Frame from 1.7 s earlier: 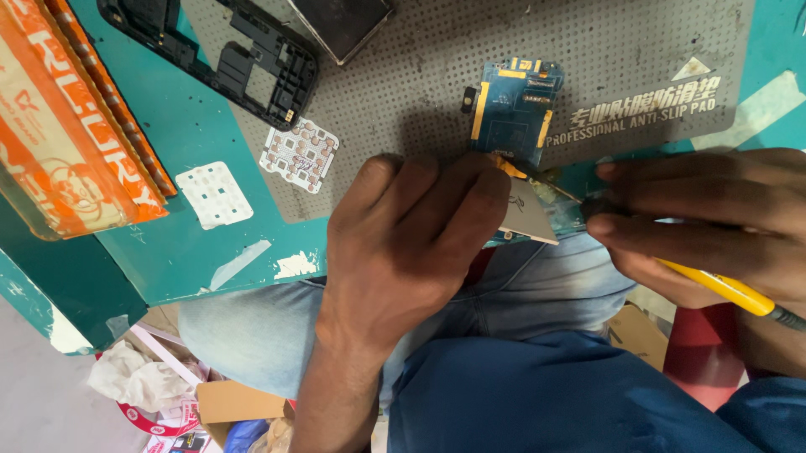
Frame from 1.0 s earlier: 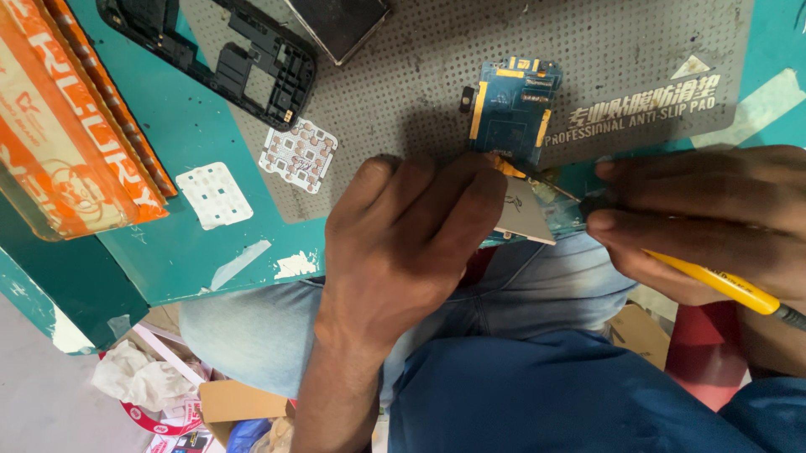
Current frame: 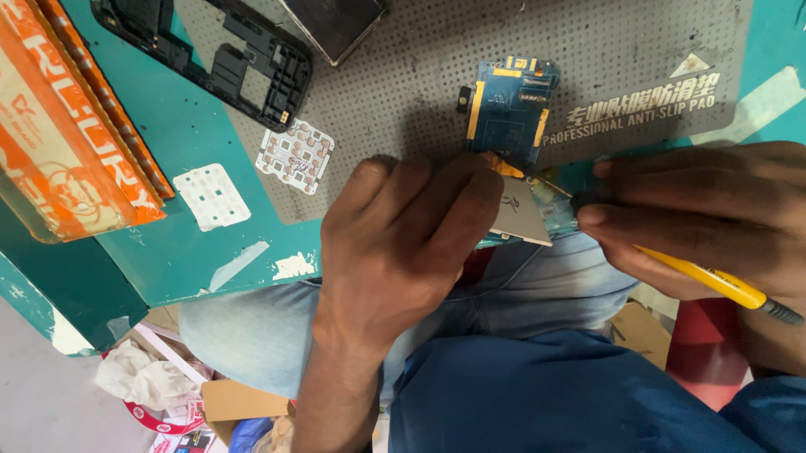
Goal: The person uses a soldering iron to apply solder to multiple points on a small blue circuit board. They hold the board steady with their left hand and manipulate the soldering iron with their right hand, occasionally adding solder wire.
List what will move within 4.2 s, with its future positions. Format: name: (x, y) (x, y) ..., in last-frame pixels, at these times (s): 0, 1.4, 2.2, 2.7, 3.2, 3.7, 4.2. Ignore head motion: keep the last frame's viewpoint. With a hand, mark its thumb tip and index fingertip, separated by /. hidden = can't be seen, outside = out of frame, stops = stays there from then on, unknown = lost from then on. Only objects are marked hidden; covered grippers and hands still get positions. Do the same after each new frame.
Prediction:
small phone LCD screen with orange ribbon cable: (514, 210) (492, 215) (493, 214) (488, 217) (490, 219) (492, 217) (497, 219)
left hand: (481, 205)/(484, 177) (448, 211)/(458, 184) (446, 219)/(460, 179) (441, 220)/(455, 182) (442, 217)/(453, 188) (440, 219)/(459, 188) (442, 229)/(463, 190)
right hand: (587, 226)/(588, 216) (611, 224)/(603, 213) (596, 222)/(604, 204) (601, 225)/(607, 205) (602, 228)/(608, 203) (597, 230)/(605, 209) (594, 229)/(608, 215)

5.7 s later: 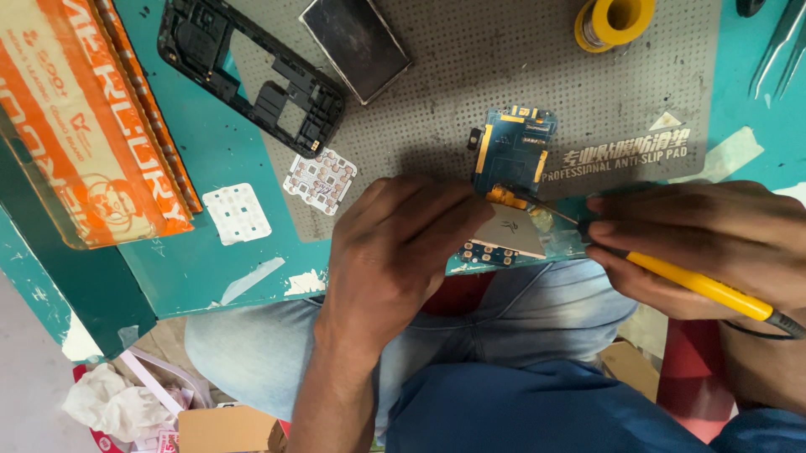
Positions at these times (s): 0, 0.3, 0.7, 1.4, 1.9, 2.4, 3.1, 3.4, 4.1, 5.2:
yellow-handled soldering iron: (651, 263) (650, 264) (651, 262) (654, 261) (647, 262) (653, 264) (762, 231) (790, 203) (798, 201) (709, 331)
small phone LCD screen with orange ribbon cable: (508, 229) (508, 229) (506, 229) (505, 231) (503, 232) (502, 232) (505, 205) (512, 196) (502, 211) (523, 186)
left hand: (456, 240)/(480, 203) (456, 239)/(479, 204) (452, 236)/(476, 203) (454, 237)/(478, 202) (452, 236)/(476, 204) (452, 236)/(477, 205) (466, 182)/(463, 160) (480, 168)/(472, 132) (488, 220)/(489, 193) (655, 375)/(676, 307)
right hand: (591, 249)/(601, 229) (596, 250)/(603, 231) (597, 249)/(603, 228) (597, 252)/(603, 229) (598, 254)/(603, 230) (599, 251)/(609, 229) (717, 232)/(749, 204) (749, 214)/(776, 182) (761, 203)/(783, 175) (687, 312)/(724, 336)

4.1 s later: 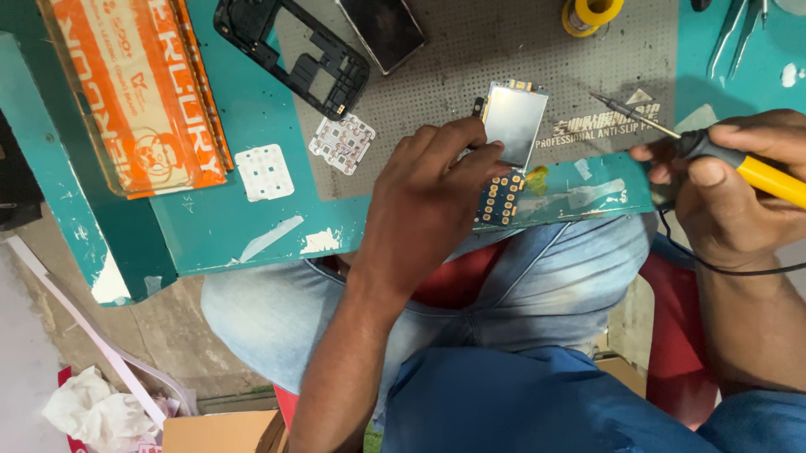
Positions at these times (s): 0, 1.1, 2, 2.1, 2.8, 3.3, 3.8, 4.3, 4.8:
yellow-handled soldering iron: (738, 164) (683, 258) (631, 208) (639, 208) (660, 232) (705, 244) (736, 244) outside outside
small phone LCD screen with orange ribbon cable: (514, 125) (529, 102) stops
left hand: (497, 178)/(497, 150) (645, 303)/(655, 243) (616, 250)/(627, 219) (624, 251)/(633, 218) (643, 272)/(658, 245) (682, 284)/(690, 257) (712, 287)/(719, 254) outside (733, 221)/(724, 183)
right hand: (712, 168)/(724, 146) (665, 253)/(694, 253) outside outside outside outside outside outside outside

